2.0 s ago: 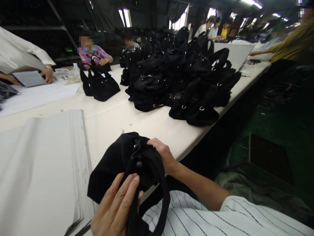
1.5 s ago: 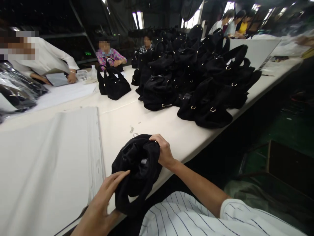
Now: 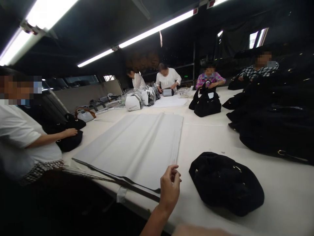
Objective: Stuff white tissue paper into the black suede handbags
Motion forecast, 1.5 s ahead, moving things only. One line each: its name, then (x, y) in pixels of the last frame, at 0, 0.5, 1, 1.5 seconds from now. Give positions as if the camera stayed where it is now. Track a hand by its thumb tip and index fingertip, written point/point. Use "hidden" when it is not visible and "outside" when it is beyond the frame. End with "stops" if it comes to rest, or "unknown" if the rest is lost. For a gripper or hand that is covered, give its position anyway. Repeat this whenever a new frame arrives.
white tissue paper sheet: (137, 147) (137, 147) (130, 145) (120, 151)
left hand: (177, 174)/(178, 168) (139, 168)/(139, 164) (138, 171)/(141, 167) (138, 174)/(142, 170)
right hand: outside (156, 167)/(161, 175) (152, 146)/(161, 142) (158, 151)/(157, 151)

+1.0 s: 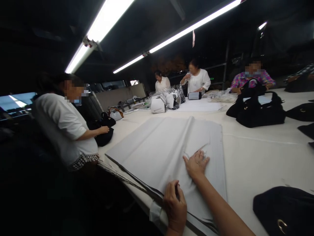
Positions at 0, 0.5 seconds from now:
white tissue paper sheet: (169, 154) (166, 160)
right hand: (187, 157)/(198, 152) (196, 164)/(193, 163)

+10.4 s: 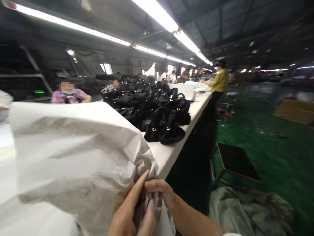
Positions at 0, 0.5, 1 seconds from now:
white tissue paper sheet: (83, 167) (112, 186) (129, 197)

